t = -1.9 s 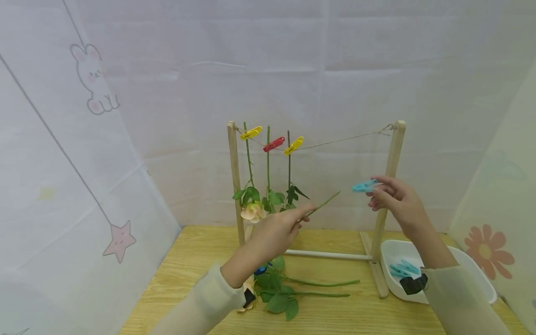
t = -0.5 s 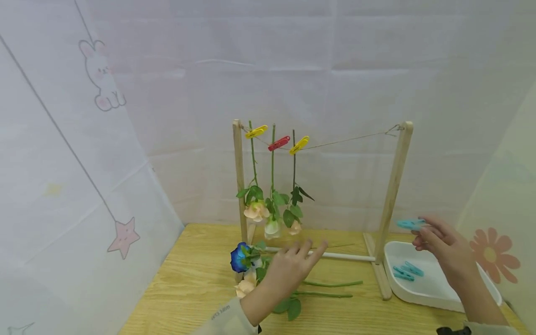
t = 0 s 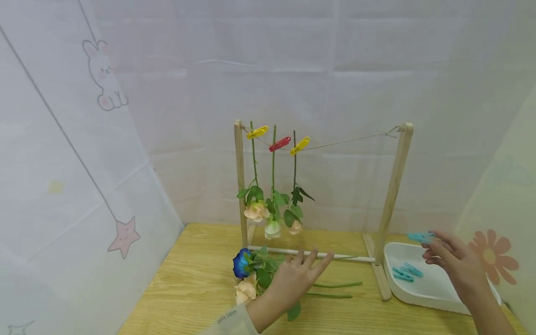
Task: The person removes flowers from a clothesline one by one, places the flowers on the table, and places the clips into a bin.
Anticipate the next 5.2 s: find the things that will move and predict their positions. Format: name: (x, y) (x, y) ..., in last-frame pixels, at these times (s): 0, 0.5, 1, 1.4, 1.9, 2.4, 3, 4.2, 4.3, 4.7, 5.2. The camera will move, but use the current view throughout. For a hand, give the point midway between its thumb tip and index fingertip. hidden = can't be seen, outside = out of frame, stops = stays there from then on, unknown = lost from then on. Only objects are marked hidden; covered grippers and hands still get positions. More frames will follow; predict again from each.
blue rose: (266, 260) (262, 263) (263, 263) (263, 264) (264, 267) (272, 279) stops
light blue clothespin: (420, 237) (427, 246) (433, 252) (440, 254) (447, 255) (431, 275) (431, 275) (431, 275) (431, 275) hidden hidden
left hand: (315, 262) (317, 273) (321, 276) (322, 278) (321, 276) (317, 270) (306, 253) (295, 210) (293, 204) (288, 186) (285, 174)
right hand: (422, 239) (430, 248) (437, 252) (443, 256) (452, 257) (454, 254) (431, 231) (385, 194) (381, 189) (364, 173) (348, 157)

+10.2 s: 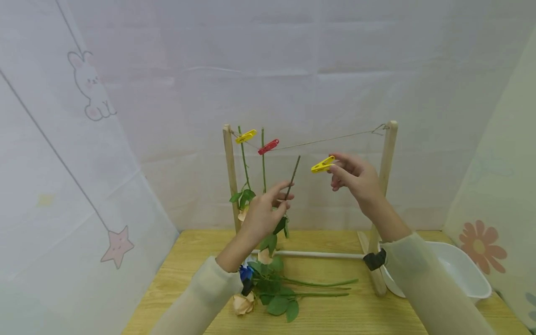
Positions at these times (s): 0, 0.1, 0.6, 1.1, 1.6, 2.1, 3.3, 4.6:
small pink rose with dark stem: (282, 222) (283, 223) (279, 226) (284, 207) (289, 213) (248, 242) (263, 253) (265, 262)
yellow clothespin: (322, 165) (324, 167) (329, 175) (338, 186) (345, 193) (355, 197) (379, 210) (412, 231)
left hand: (283, 192) (283, 194) (282, 195) (281, 203) (282, 213) (288, 229) (300, 257) (305, 271)
right hand: (322, 162) (323, 164) (329, 174) (338, 184) (345, 191) (356, 196) (380, 208) (414, 231)

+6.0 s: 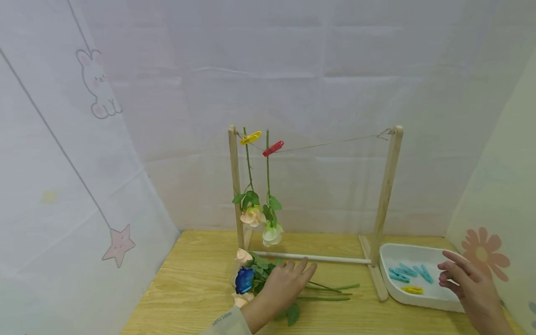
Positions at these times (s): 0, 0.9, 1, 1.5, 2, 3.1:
left hand: (303, 273) (294, 253) (292, 250) (283, 242) (273, 229) (260, 190)
right hand: (438, 258) (416, 240) (413, 238) (398, 226) (381, 211) (342, 172)

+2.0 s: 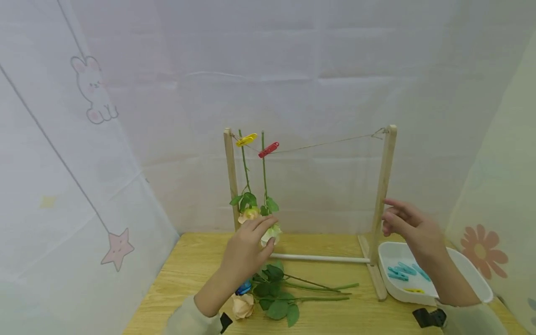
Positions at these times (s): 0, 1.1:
left hand: (270, 230) (256, 191)
right hand: (377, 210) (337, 172)

